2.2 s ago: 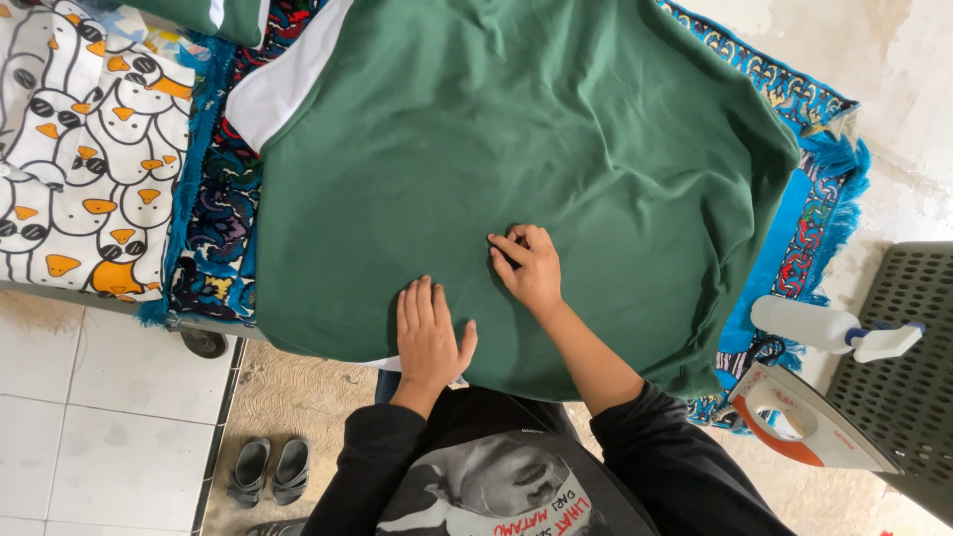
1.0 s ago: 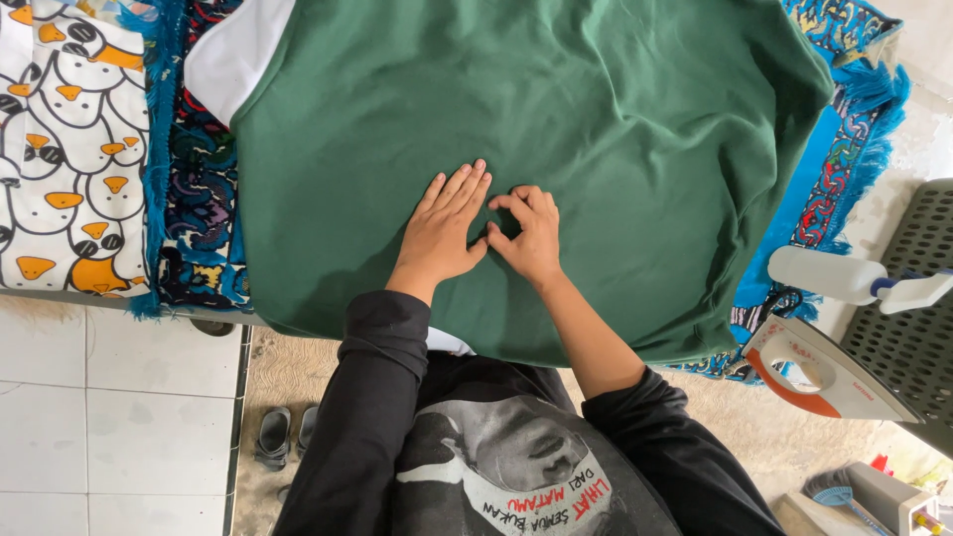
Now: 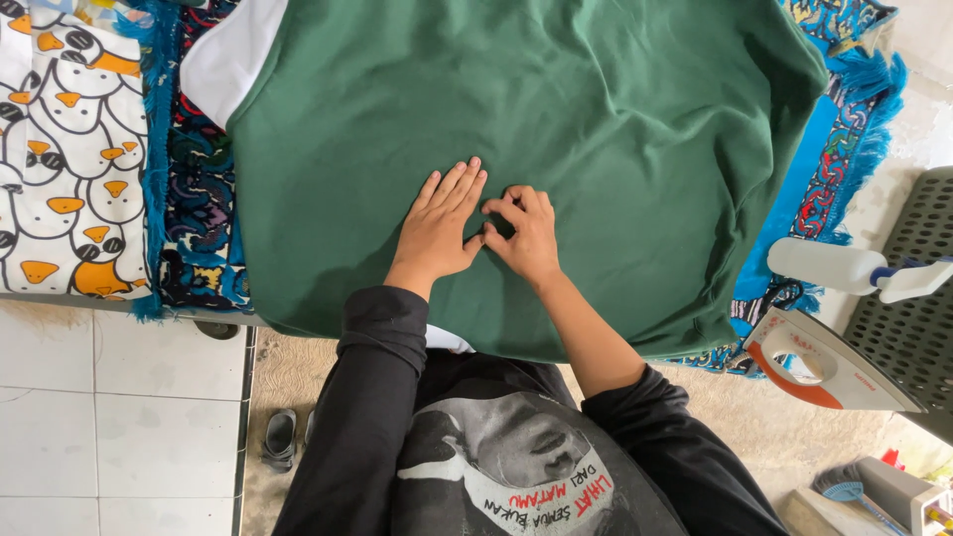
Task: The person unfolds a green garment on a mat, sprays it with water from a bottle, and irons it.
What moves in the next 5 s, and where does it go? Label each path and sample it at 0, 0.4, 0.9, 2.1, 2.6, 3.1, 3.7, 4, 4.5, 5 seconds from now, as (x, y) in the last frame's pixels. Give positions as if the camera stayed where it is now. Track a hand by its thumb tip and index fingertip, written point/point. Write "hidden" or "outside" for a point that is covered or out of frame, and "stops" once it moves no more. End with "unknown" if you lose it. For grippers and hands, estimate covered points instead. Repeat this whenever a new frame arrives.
right hand: (486, 226)/(485, 203) (487, 228)/(484, 203) (484, 219)/(484, 201) (488, 213)/(487, 203) (489, 199)/(493, 195) (481, 206)/(489, 189) (502, 210)/(504, 210) (495, 224)/(497, 223) (491, 203)/(493, 202) (490, 208)/(491, 204)

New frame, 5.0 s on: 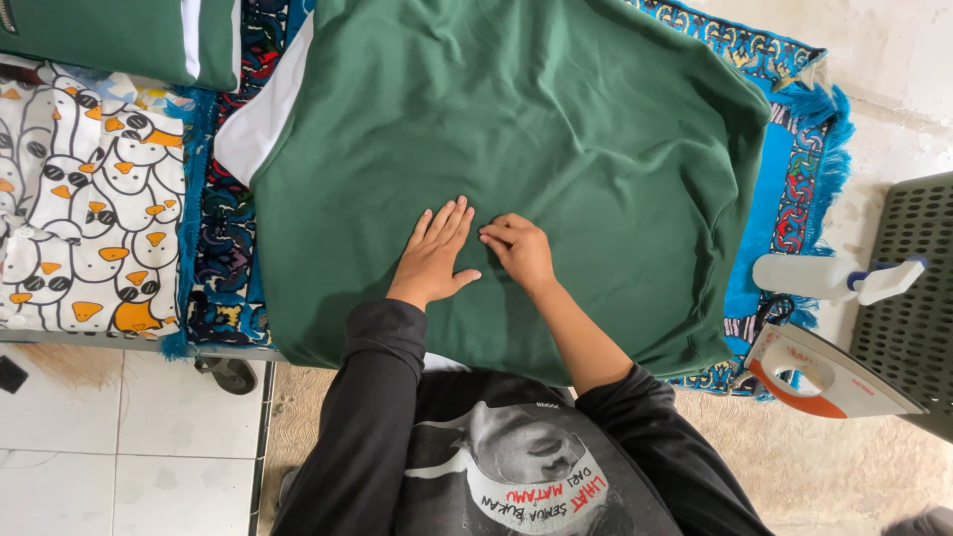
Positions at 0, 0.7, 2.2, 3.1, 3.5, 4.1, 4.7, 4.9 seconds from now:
left hand: (478, 275)/(470, 211) (478, 274)/(470, 211) (471, 310)/(469, 211) stops
right hand: (481, 238)/(482, 233) (478, 239)/(475, 237) (468, 259)/(471, 254) (482, 256)/(484, 254) (467, 257)/(471, 257) (480, 281)/(487, 282) (491, 265)/(493, 265) (484, 272)/(486, 270)

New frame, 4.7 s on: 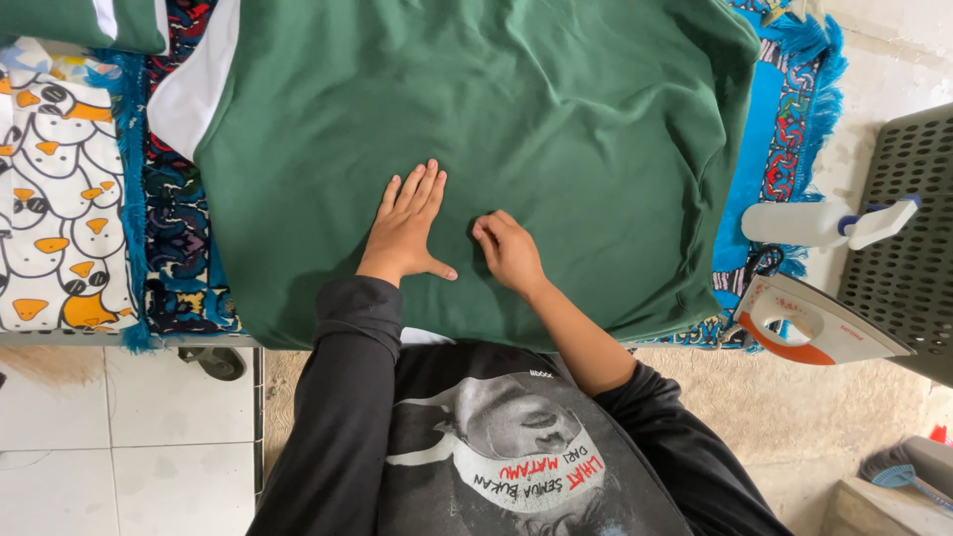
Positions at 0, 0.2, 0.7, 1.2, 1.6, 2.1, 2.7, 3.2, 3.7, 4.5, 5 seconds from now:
left hand: (455, 278)/(443, 174) (454, 278)/(443, 174) (454, 280)/(443, 176) (455, 280)/(442, 176) (457, 280)/(444, 174) (450, 298)/(393, 245) (444, 313)/(380, 269) (441, 316)/(365, 283) (436, 320)/(363, 285) (286, 257)/(248, 224) (340, 200)/(344, 164)
right hand: (474, 233)/(476, 233) (468, 240)/(469, 239) (504, 223)/(503, 222) (529, 217)/(527, 213) (660, 301)/(652, 301) (617, 335)/(652, 320) (597, 216)/(633, 188) (528, 127)/(563, 89) (595, 237)/(605, 203) (644, 265)/(678, 246) (553, 253)/(571, 214)

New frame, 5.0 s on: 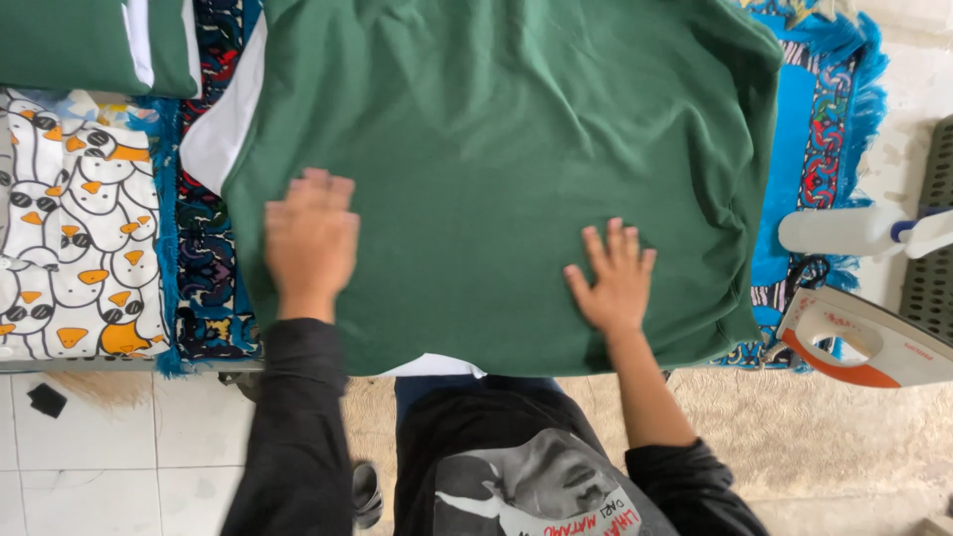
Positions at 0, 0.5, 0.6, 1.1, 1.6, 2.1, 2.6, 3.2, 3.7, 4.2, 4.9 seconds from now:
white and orange iron: (861, 339) (861, 339) (861, 339) (861, 339) (861, 339) (861, 339) (861, 339) (861, 339) (861, 339) (835, 405) (727, 421)
left hand: (355, 227)/(358, 192) (491, 260)/(497, 220) (391, 223)/(383, 187) (473, 254)/(484, 217) (502, 294)/(514, 265) (291, 252)/(273, 220) (504, 295)/(508, 257) (363, 281)/(351, 247) (482, 320)/(485, 279) (468, 333)/(469, 291) (471, 332)/(472, 290)
right hand: (570, 273)/(587, 232) (489, 272)/(483, 231) (549, 250)/(557, 212) (484, 272)/(490, 227) (639, 251)/(660, 222) (640, 253)/(658, 223) (537, 316)/(530, 282) (575, 309)/(586, 275) (814, 355)/(859, 383) (837, 418)/(842, 423) (723, 379)/(706, 371)

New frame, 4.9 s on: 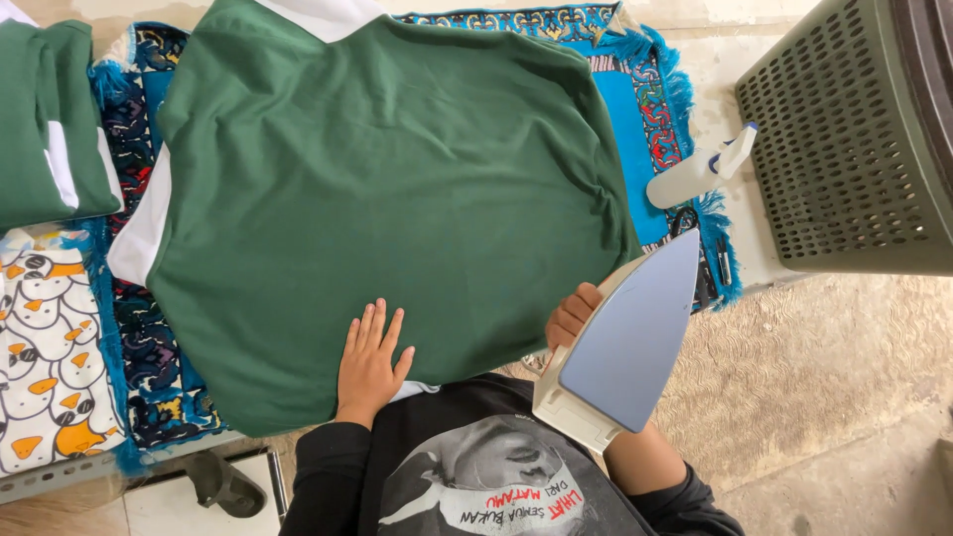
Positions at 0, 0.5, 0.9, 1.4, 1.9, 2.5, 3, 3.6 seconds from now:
white and orange iron: (622, 342) (635, 356) (626, 353) (556, 306) (531, 297) (554, 254) (496, 307) (501, 333)
right hand: (611, 310)/(603, 312) (621, 325)/(618, 326) (636, 308)/(641, 310) (568, 298)/(570, 295) (527, 306)/(557, 291) (553, 254)/(581, 248) (515, 306)/(514, 287) (525, 338)/(515, 317)

